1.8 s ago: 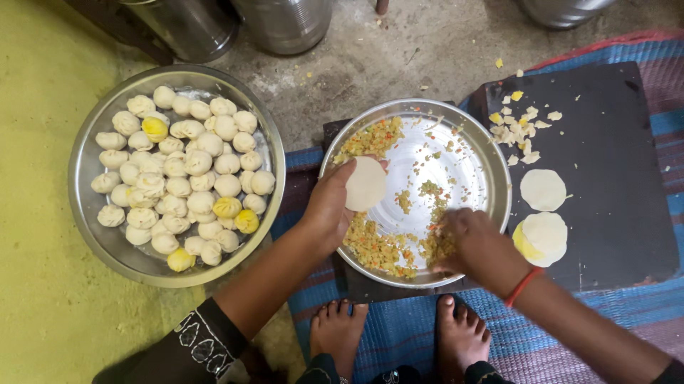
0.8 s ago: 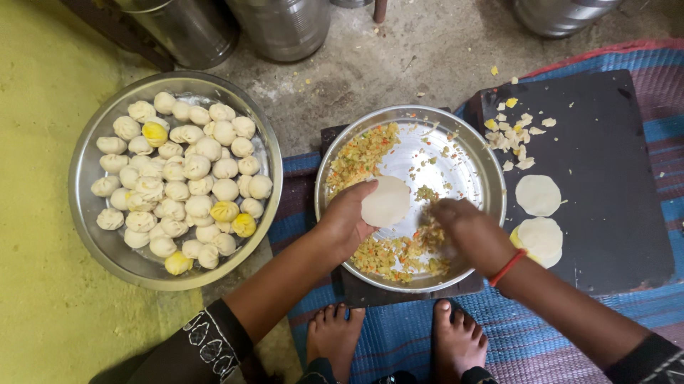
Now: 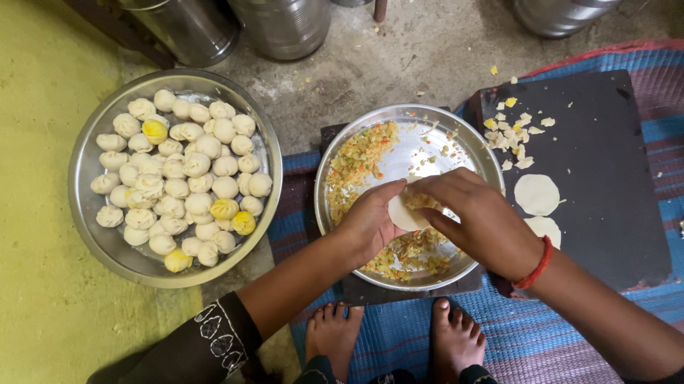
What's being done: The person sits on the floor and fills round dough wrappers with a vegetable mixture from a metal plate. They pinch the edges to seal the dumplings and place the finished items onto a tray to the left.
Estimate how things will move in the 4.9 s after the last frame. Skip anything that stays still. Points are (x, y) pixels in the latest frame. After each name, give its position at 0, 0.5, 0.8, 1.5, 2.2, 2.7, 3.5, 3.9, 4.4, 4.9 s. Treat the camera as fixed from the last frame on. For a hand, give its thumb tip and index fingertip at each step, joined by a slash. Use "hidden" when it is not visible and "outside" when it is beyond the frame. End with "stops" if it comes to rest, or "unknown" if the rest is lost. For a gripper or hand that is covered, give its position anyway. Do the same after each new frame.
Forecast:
white dough wrapper (dumpling): (407, 210) (408, 206) (415, 205) (414, 210) (417, 208) (416, 220) (420, 227) stops
left hand: (398, 181)/(419, 186) (402, 188)/(421, 189) (402, 183)/(427, 189) (412, 205)/(426, 194) (417, 202)/(424, 196) (427, 217)/(429, 211) (429, 222)/(435, 214) (427, 218)/(432, 209) (428, 219)/(439, 208) (426, 222)/(429, 208)
right hand: (425, 216)/(412, 187) (430, 216)/(414, 204) (448, 193)/(441, 181) (432, 211)/(428, 200) (443, 223)/(441, 215) (440, 226)/(438, 220) (441, 230)/(444, 213) (438, 231)/(442, 219) (442, 228)/(441, 218) (438, 232)/(438, 220)

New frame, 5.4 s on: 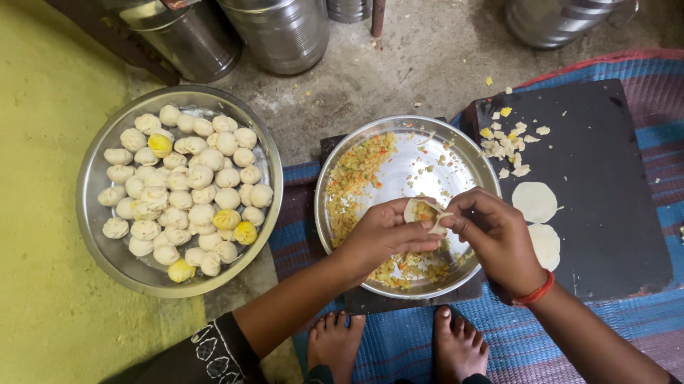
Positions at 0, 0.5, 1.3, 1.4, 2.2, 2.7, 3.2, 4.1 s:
white dough wrapper (dumpling): (425, 217) (426, 223) (427, 235) (427, 238) (417, 234) (417, 231) (412, 237) (412, 232)
left hand: (428, 223)/(439, 209) (420, 225)/(431, 211) (424, 229)/(434, 222) (424, 230)/(434, 218) (418, 225)/(426, 227) (416, 198)/(431, 223) (397, 191)/(428, 234) (400, 188)/(435, 213)
right hand: (446, 223)/(448, 218) (437, 232)/(438, 211) (438, 234)/(438, 224) (437, 235)/(441, 229) (426, 240)/(437, 225) (426, 228)/(432, 222) (421, 242)/(426, 232) (428, 237)/(422, 231)

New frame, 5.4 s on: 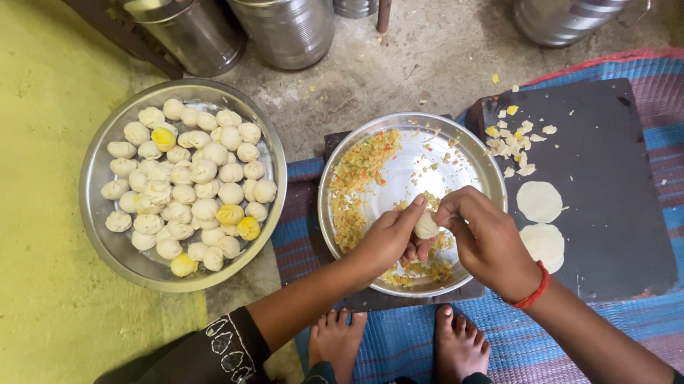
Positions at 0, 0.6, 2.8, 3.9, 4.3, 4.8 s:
white dough wrapper (dumpling): (539, 202) (539, 202) (540, 172) (305, 214) (304, 216) (346, 214)
left hand: (422, 202)/(432, 241) (418, 199)/(423, 244) (302, 184)/(306, 171) (294, 205)/(316, 200) (294, 206)/(317, 201) (339, 202)/(356, 206)
right hand: (447, 221)/(445, 216) (454, 229)/(441, 219) (548, 168)/(554, 159) (393, 200)/(390, 193) (379, 217)/(371, 202) (425, 245)/(404, 213)

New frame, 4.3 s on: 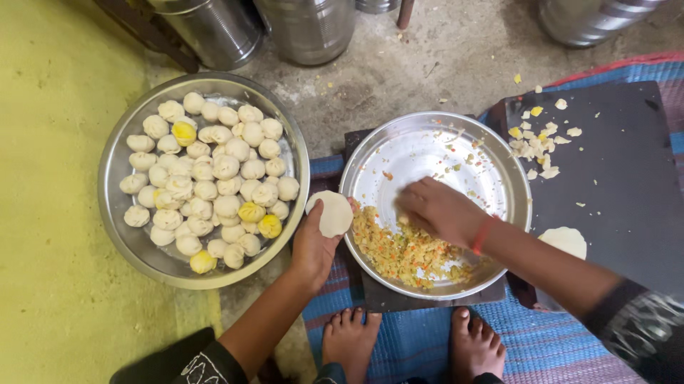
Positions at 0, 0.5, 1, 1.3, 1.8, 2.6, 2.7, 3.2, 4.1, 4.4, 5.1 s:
white dough wrapper (dumpling): (330, 213) (377, 214) (402, 215) (416, 208) (438, 217) (442, 215) (441, 215) (437, 216) (446, 223) (446, 223) (450, 233)
left hand: (319, 203)/(341, 199) (368, 201)/(383, 205) (390, 203)/(400, 198) (404, 198)/(414, 190) (428, 203)/(445, 198) (426, 205)/(442, 198) (425, 203)/(440, 196) (432, 210)/(442, 197) (439, 213)/(451, 204) (447, 217)/(456, 206) (454, 225)/(461, 224)
right hand: (406, 217)/(397, 202) (450, 247)/(430, 213) (458, 230)/(440, 213) (472, 205)/(461, 186) (459, 226)/(451, 202) (496, 196)/(485, 189) (489, 206)/(483, 193) (450, 230)/(451, 215) (474, 230)/(467, 216) (469, 225)/(463, 214) (472, 230)/(471, 224)

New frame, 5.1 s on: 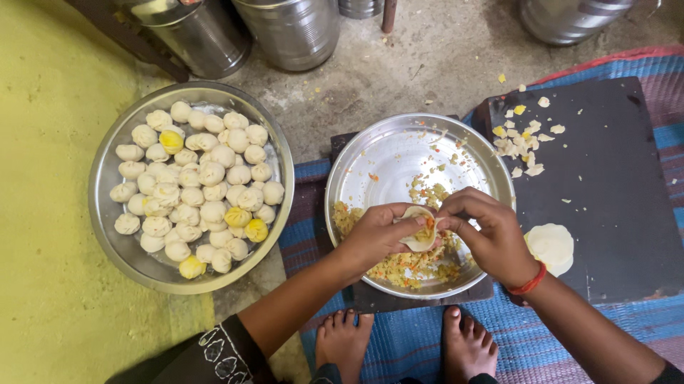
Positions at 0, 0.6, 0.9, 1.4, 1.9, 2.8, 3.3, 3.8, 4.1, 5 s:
left hand: (424, 220)/(433, 219) (426, 225)/(436, 217) (430, 229)/(435, 215) (426, 210)/(439, 205) (429, 221)/(439, 203) (427, 228)/(437, 216) (424, 228)/(431, 215) (424, 229)/(428, 220) (424, 210)/(437, 219) (399, 191)/(435, 195)
right hand: (441, 225)/(440, 219) (442, 233)/(442, 226) (444, 233)/(441, 221) (450, 226)/(452, 210) (448, 227)/(449, 219) (441, 236)/(442, 224) (437, 237)/(441, 219) (433, 239)/(444, 223) (437, 225)/(439, 218) (427, 240)/(429, 219)

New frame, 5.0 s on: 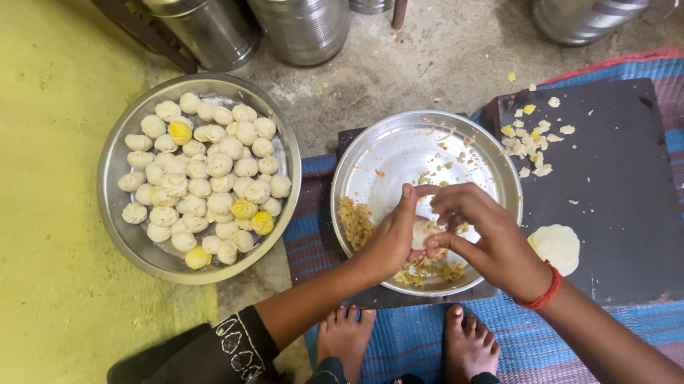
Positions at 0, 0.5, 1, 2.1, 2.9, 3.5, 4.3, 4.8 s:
white dough wrapper (dumpling): (425, 233) (424, 229) (439, 214) (441, 217) (422, 224) (405, 203) hidden hidden
round white dough wrapper: (556, 246) (556, 246) (556, 246) (556, 246) (556, 246) (556, 246) (551, 245) (562, 213)
left hand: (407, 188)/(443, 193) (408, 186)/(443, 201) (429, 197)/(444, 199) (432, 197)/(449, 213) (417, 202)/(426, 236) (417, 204)/(423, 206) (255, 148)/(229, 115) (347, 175)/(353, 163)
right hand: (435, 239)/(437, 217) (435, 239)/(431, 224) (447, 222)/(443, 206) (458, 208)/(457, 202) (452, 244)/(437, 227) (558, 145)/(566, 127) (557, 233)/(567, 234) (574, 215)/(571, 208)

